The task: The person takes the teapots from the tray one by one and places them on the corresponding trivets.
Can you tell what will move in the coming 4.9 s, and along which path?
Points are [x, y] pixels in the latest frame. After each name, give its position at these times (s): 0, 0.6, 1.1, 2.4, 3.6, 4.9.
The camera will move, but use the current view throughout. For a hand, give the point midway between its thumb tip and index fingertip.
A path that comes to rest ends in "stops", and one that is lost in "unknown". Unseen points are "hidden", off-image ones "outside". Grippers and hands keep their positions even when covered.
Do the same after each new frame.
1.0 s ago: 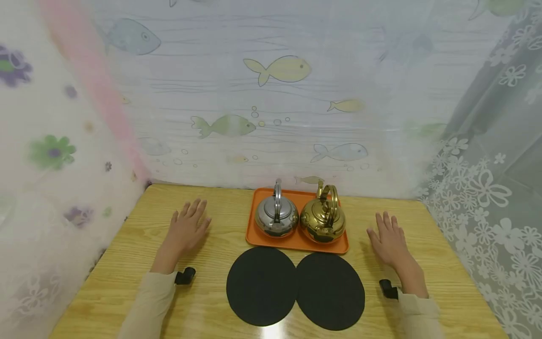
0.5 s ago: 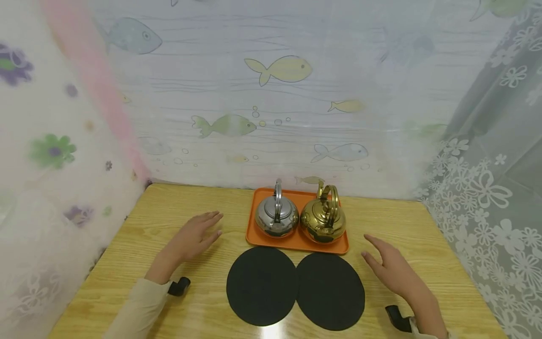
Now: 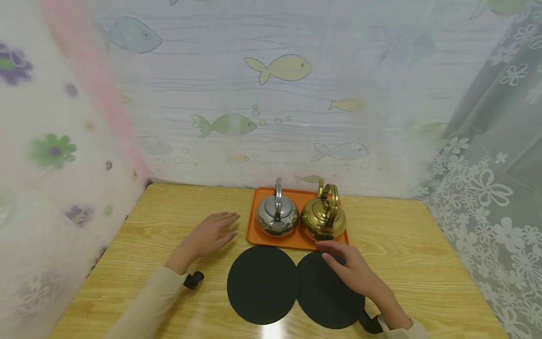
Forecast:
silver teapot: [277, 215] [277, 215] [277, 215] [274, 214] [272, 220] [269, 245]
left hand: [236, 225] [247, 221] stops
right hand: [316, 249] [289, 213] [277, 203] [274, 205] [274, 213] [273, 241]

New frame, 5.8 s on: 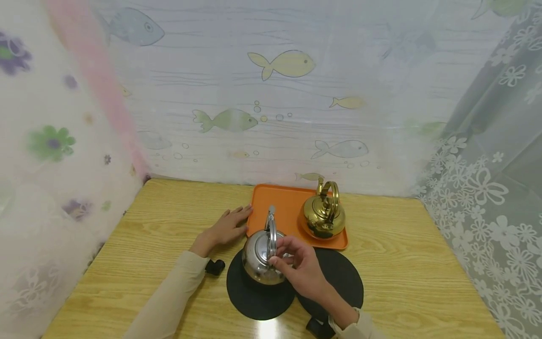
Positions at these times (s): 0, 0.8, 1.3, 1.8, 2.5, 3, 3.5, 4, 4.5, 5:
silver teapot: [267, 256] [263, 265] [262, 270] stops
right hand: [270, 254] [265, 262] [262, 266] [259, 270] [279, 270] [325, 252] [340, 233] [337, 207] [335, 194] [332, 194]

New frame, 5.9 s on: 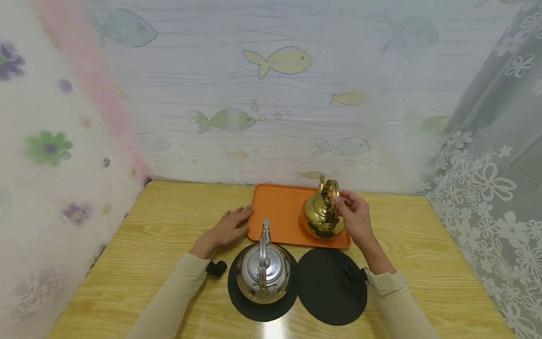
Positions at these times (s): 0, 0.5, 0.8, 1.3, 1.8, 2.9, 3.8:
gold teapot: [324, 214] [326, 212] [327, 213] [328, 221] [332, 237] [334, 269] [343, 267]
right hand: [332, 195] [330, 195] [333, 196] [338, 206] [345, 226] [346, 261] [355, 255]

